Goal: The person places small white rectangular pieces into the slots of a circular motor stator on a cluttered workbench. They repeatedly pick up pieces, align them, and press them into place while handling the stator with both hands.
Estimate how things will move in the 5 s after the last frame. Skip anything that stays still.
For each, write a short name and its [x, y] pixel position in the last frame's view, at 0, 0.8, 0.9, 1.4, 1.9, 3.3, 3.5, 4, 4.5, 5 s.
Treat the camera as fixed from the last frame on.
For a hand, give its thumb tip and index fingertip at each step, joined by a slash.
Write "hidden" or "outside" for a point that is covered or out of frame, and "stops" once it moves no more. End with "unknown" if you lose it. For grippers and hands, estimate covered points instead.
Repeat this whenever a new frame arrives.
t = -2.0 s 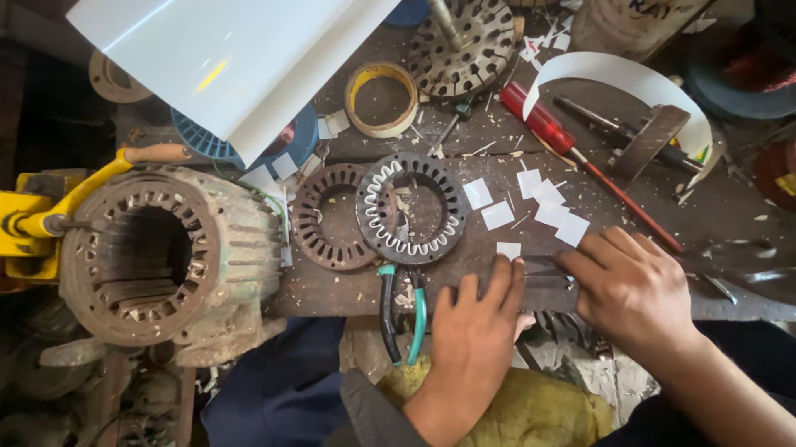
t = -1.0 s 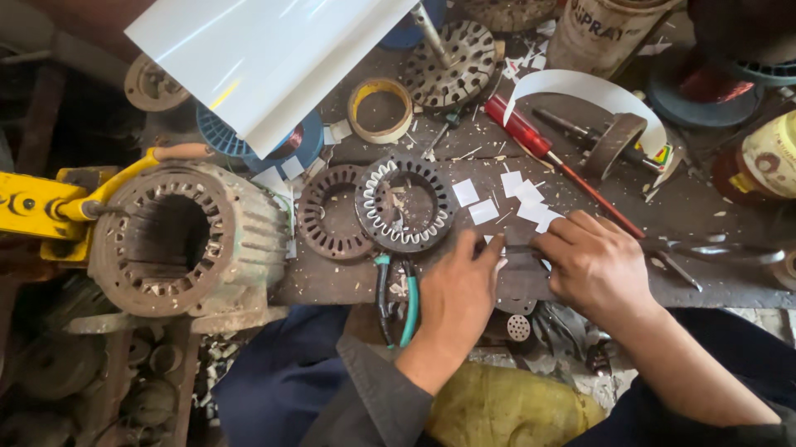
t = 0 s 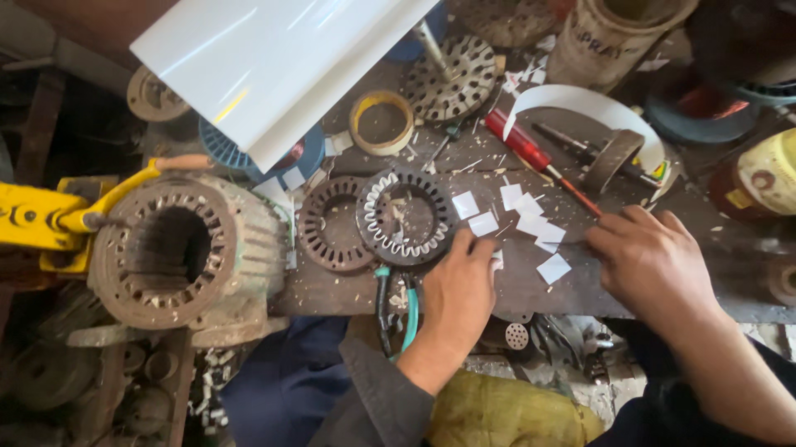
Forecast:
dark stator ring with white slot liners: [405, 217] [405, 217] [405, 217] [405, 217] [403, 214] [440, 219] [457, 217] [474, 234] [478, 227] [468, 230]
large metal scissors: [659, 238] [640, 217] stops
small white insulation paper piece: [496, 260] [510, 233] [511, 233] [490, 254] [472, 217] hidden hidden hidden hidden hidden
left hand: [492, 263]/[495, 246] [504, 234]/[494, 227] [503, 242]/[495, 233] [482, 252]/[481, 245] [383, 172]/[358, 162] [472, 210]/[443, 191] [494, 217]/[463, 165] [498, 212]/[493, 168] [506, 219]/[486, 155] [489, 224]/[478, 162]
right hand: [612, 266]/[596, 243] [516, 241]/[518, 218] [527, 238]/[524, 205] [504, 278]/[500, 253] [487, 223]/[484, 207] [482, 235]/[477, 223] [478, 231]/[484, 223] [496, 230]/[494, 213] [502, 239]/[511, 222] [494, 243]/[507, 221]

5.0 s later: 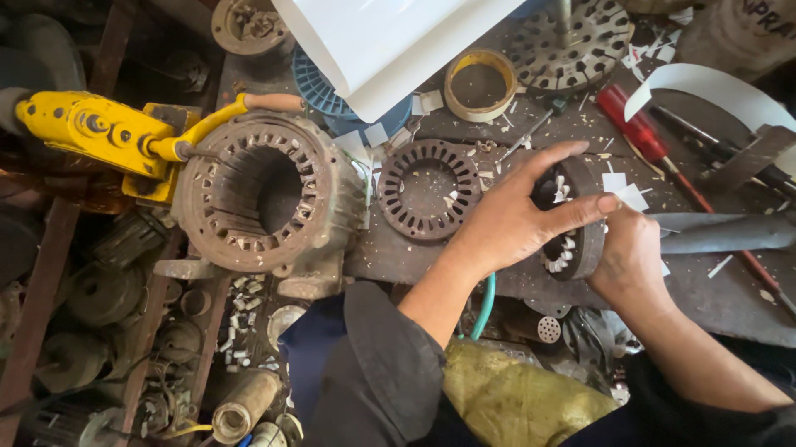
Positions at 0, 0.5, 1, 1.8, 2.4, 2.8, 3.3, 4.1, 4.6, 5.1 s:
dark stator ring with white slot liners: [571, 219] [573, 219] [560, 216] [474, 209] stops
small white insulation paper piece: hidden hidden hidden [570, 216] [584, 240] [635, 222] [601, 228] [615, 239] [635, 260] [635, 212]
left hand: [604, 216]/[581, 146] [609, 217]/[583, 146] [592, 201]/[555, 132] [477, 163]/[462, 148] [485, 170]/[468, 137] [629, 230]/[623, 214] [595, 212]/[595, 207] [606, 225]/[607, 219] [625, 242]/[630, 237] [617, 215]/[613, 199]
right hand: [568, 235]/[586, 213] [570, 235]/[588, 220] [599, 212]/[601, 201] [573, 224]/[582, 203] [593, 250]/[590, 221] [630, 242]/[645, 230] [615, 222]/[608, 211] [633, 234]/[635, 224] [646, 261]/[646, 256] [652, 231]/[647, 212]

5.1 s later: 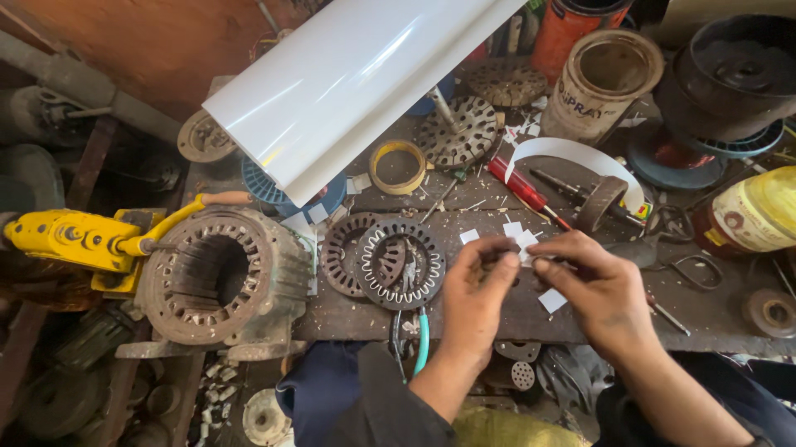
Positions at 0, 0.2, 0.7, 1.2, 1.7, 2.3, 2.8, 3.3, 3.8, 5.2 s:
large metal scissors: [633, 255] [633, 255] [633, 255] [633, 255] [633, 255] [633, 255] [630, 261] [667, 256] [656, 310] [644, 311]
small white insulation paper piece: [525, 255] [531, 260] [520, 273] [525, 268] [530, 284] [539, 292] [518, 288] [501, 284] stops
left hand: [513, 258]/[511, 246] [521, 266]/[521, 255] [514, 266]/[515, 261] [516, 267]/[516, 256] [516, 280]/[521, 275] [529, 288]/[531, 287] [517, 286]/[512, 280] [518, 331]/[506, 295] [523, 351]/[510, 298] [493, 299]/[509, 275]
right hand: [542, 268]/[536, 253] [538, 274]/[541, 254] [534, 277]/[531, 264] [542, 268]/[537, 259] [540, 284]/[535, 265] [554, 288]/[553, 273] [560, 285]/[557, 245] [578, 297]/[560, 276] [550, 305]/[542, 291] [549, 315]/[539, 301]

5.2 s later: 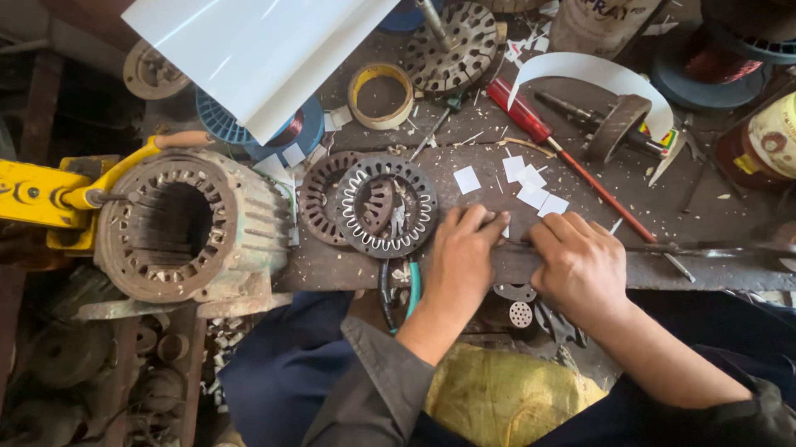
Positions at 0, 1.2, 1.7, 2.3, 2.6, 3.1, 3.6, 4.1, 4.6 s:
large metal scissors: [653, 248] [662, 241] [651, 237] [641, 211] [654, 214] [665, 218] [638, 186] [630, 187] [630, 187]
small white insulation paper piece: [502, 228] [499, 224] [500, 224] [505, 224] [508, 235] [507, 225] [506, 214] [505, 203] [493, 210]
left hand: [490, 242]/[507, 215] [502, 238]/[489, 213] [530, 282]/[508, 233] [514, 256]/[507, 234] [506, 237]/[507, 213] [503, 232]/[507, 211] [523, 213]/[513, 192] [495, 212]/[489, 200] [471, 211]/[456, 185]
right hand: [549, 256]/[539, 242] [551, 240]/[542, 226] [548, 234]/[543, 225] [557, 225]/[545, 208] [552, 231]/[544, 221] [560, 243]/[545, 225] [558, 212]/[547, 188] [511, 214]/[508, 189] [511, 221]/[502, 198]

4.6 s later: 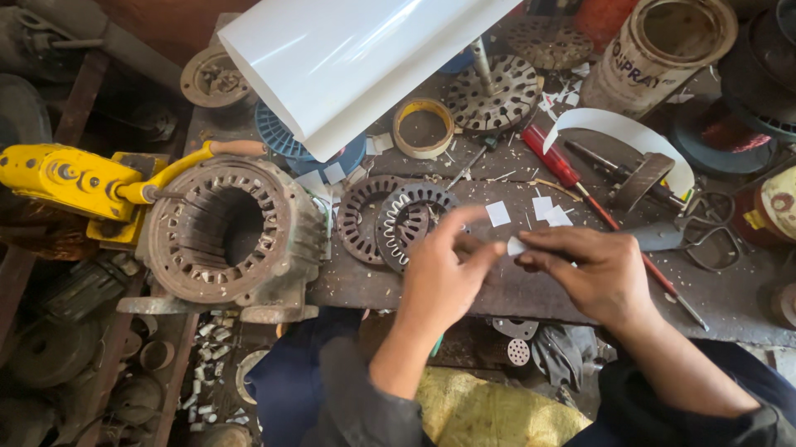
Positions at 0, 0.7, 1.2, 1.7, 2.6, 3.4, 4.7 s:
dark stator ring with white slot liners: [422, 228] [438, 227] [451, 228] [456, 224] [433, 216] [428, 224] [453, 230]
small white insulation paper piece: [498, 214] [498, 214] [498, 214] [498, 214] [491, 222] [470, 282] hidden
left hand: [497, 245]/[483, 219] [443, 217]/[407, 193] [462, 213]/[444, 191] [471, 207]/[443, 191] [443, 198]/[410, 179] [404, 224]/[399, 172] [463, 181]/[464, 162]
right hand: [532, 258]/[526, 236] [478, 222]/[479, 210] [490, 229]/[495, 213] [489, 243]/[482, 226] [514, 252]/[496, 217] [501, 334]/[475, 287] [506, 290]/[486, 264]

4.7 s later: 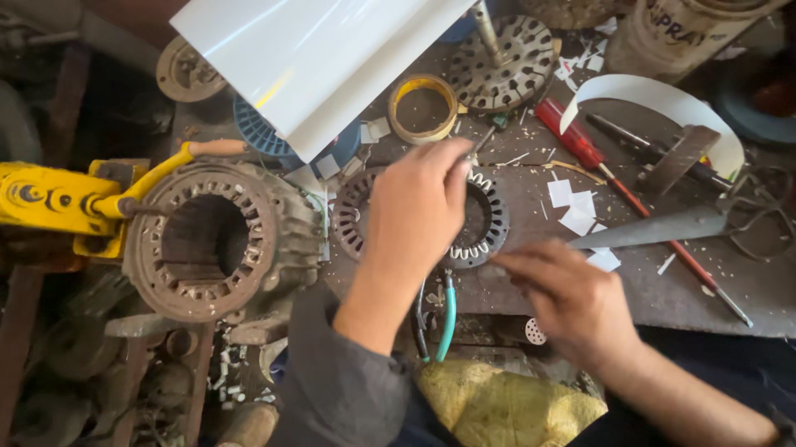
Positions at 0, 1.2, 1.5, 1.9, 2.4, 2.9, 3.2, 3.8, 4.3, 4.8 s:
small white insulation paper piece: hidden [583, 200] [575, 211] [605, 225] [600, 205] [604, 205] [584, 204] [580, 213] [593, 213] [601, 243]
left hand: [470, 164]/[471, 142] [572, 189]/[573, 174] [564, 195]/[565, 187] [584, 225]/[593, 221] [582, 202]/[583, 191] [592, 201]/[591, 190] [570, 200]/[570, 194] [569, 202]/[565, 194] [578, 201]/[579, 192] [589, 230]/[593, 229]
right hand: [521, 280]/[498, 254] [602, 192]/[597, 187] [591, 201]/[590, 195] [609, 224]/[613, 216] [608, 220]/[614, 208] [612, 211]/[617, 196] [599, 212]/[594, 195] [600, 209]/[591, 198] [614, 209]/[607, 201] [617, 249]/[614, 242]

